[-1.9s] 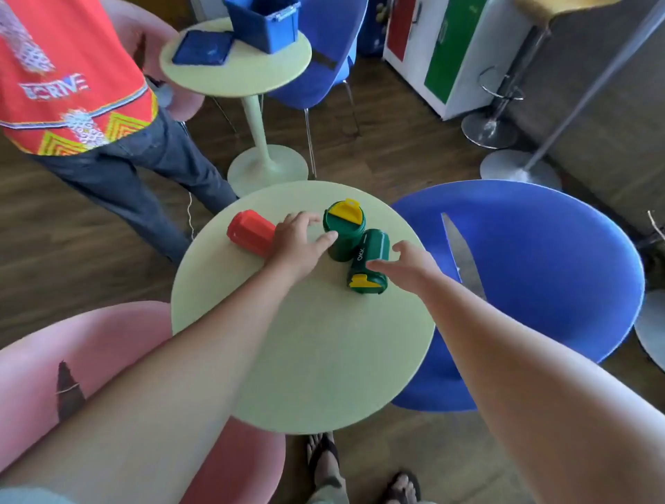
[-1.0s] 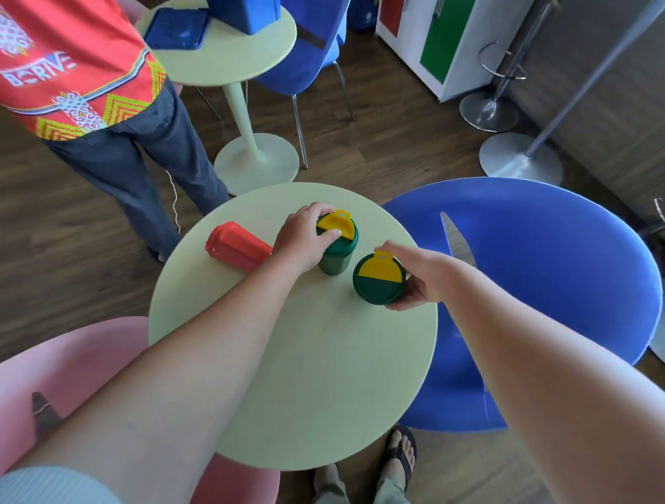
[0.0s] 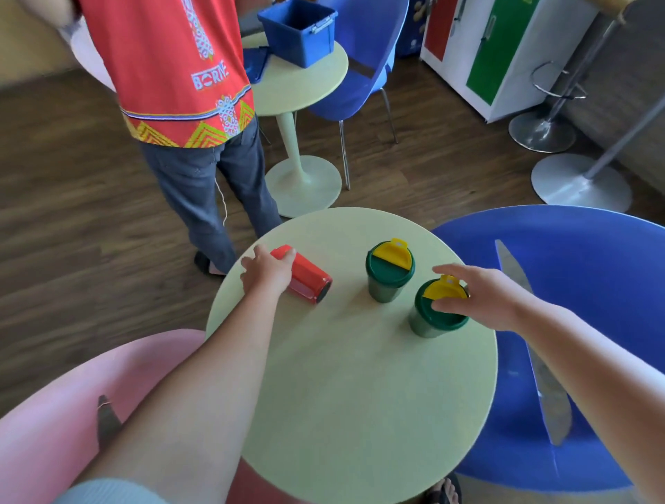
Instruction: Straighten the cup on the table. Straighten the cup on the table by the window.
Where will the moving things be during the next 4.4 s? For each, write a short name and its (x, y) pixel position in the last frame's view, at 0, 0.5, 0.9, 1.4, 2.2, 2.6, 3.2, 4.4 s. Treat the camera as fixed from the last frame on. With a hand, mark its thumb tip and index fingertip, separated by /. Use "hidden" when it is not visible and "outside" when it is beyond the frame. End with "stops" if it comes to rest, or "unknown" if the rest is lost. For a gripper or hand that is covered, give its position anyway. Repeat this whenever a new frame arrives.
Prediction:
red cup with white flap: (303, 275) (310, 276) (323, 292) (325, 295) (343, 310) (343, 309) (344, 309) hidden
green cup with yellow flap: (437, 309) (437, 309) (437, 309) (436, 316) (391, 326) (393, 325) (393, 325) hidden
left hand: (291, 249)/(266, 252) (319, 279)/(302, 264) (337, 314)/(320, 292) (319, 277)/(314, 272) (334, 295)/(329, 291) (333, 293)/(328, 290) (332, 294)/(324, 290) outside
right hand: (433, 306)/(432, 270) (428, 302)/(432, 273) (429, 302)/(433, 273) (440, 304)/(440, 290) (399, 309)/(414, 318) (394, 256)/(395, 231) (390, 260)/(381, 248) unknown

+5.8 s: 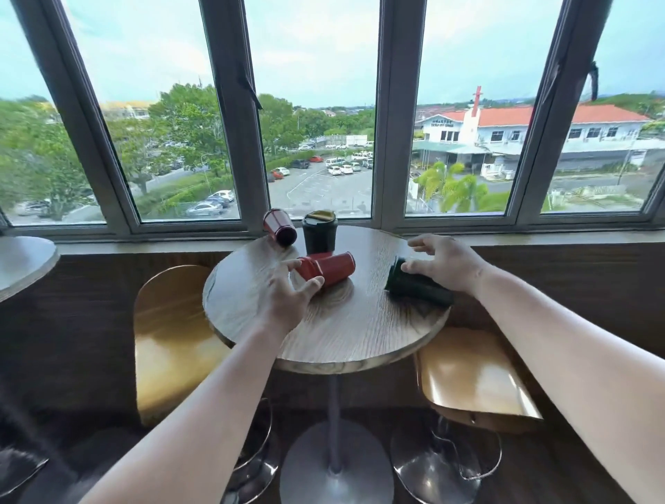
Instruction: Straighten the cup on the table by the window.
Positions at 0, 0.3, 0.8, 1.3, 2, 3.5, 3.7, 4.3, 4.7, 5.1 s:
red cup with white flap: (326, 269) (326, 269) (323, 271) (324, 270) (305, 257) (311, 262) stops
green cup with yellow flap: (419, 284) (422, 282) (420, 280) (386, 246) (386, 247) (349, 254) stops
left hand: (319, 278)/(301, 265) (322, 271)/(296, 254) (322, 279)/(299, 258) (324, 281)/(299, 257) (314, 245)/(296, 224) (307, 231)/(299, 247) (309, 229)/(291, 251) (321, 220)/(326, 213) (326, 221)/(319, 214) (312, 208)/(305, 215)
right hand: (402, 269)/(409, 247) (397, 275)/(398, 248) (397, 272)/(393, 255) (378, 243)/(395, 219) (387, 245)/(399, 219) (360, 227)/(364, 231) (362, 228)/(366, 231) stops

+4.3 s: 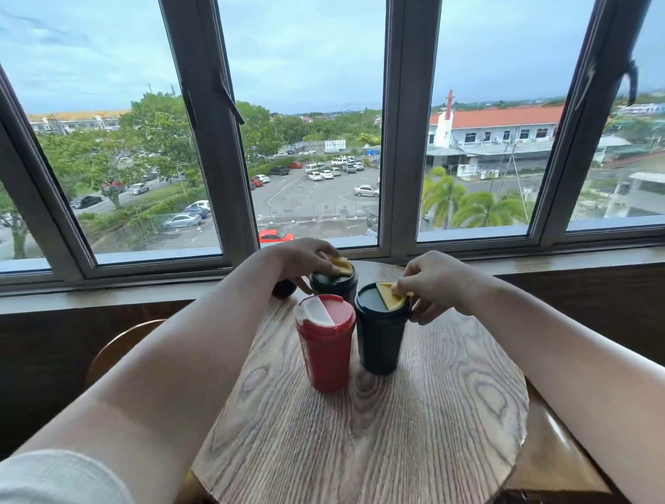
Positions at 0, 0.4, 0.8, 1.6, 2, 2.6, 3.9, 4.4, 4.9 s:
green cup with yellow flap: (381, 327) (383, 328) (386, 328) (370, 315) (370, 317) (380, 325) stops
red cup with white flap: (284, 288) (284, 288) (281, 281) (277, 273) (277, 266) (274, 298) (286, 316) (291, 300) (291, 300)
left hand: (334, 274)/(337, 260) (342, 276)/(329, 264) (323, 260)/(311, 267) (275, 247)/(267, 261) (277, 244)/(264, 245) (286, 294)/(265, 271) (278, 276)/(269, 289) (332, 339)/(316, 313) (338, 333)/(314, 316)
right hand: (400, 291)/(406, 295) (398, 292)/(404, 295) (395, 290)/(405, 297) (395, 286)/(400, 301) (394, 286)/(400, 304) (393, 288)/(401, 305) (393, 288)/(402, 306) (395, 286)/(400, 309) (392, 287)/(399, 311)

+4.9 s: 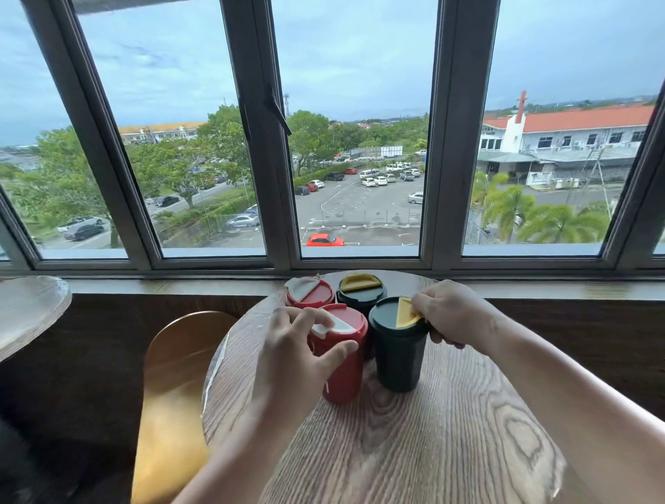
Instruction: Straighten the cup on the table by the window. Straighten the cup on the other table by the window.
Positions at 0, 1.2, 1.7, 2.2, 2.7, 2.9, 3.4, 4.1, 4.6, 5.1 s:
left hand: (353, 344)/(332, 324) (219, 264)/(213, 254) outside outside outside outside outside outside outside outside
right hand: (417, 302)/(423, 328) (289, 251)/(304, 248) outside/(33, 280) outside outside outside outside outside outside outside

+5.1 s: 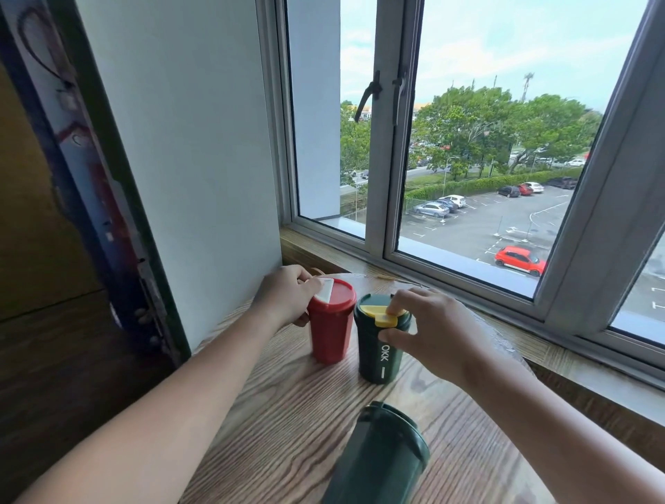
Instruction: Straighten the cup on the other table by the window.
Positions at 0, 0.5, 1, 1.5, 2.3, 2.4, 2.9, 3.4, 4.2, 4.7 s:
green cup with yellow flap: (377, 459) (377, 459) (368, 487) (481, 410) (493, 401) (490, 378) (393, 277) (373, 280) stops
right hand: (380, 329)/(389, 311) (391, 382)/(385, 352) (401, 470)/(359, 407) (474, 412)/(444, 348) (500, 348)/(480, 346) (497, 332)/(480, 333) (401, 263)/(395, 264) (378, 269)/(373, 272) (398, 302)/(400, 313) (391, 297)/(398, 309)

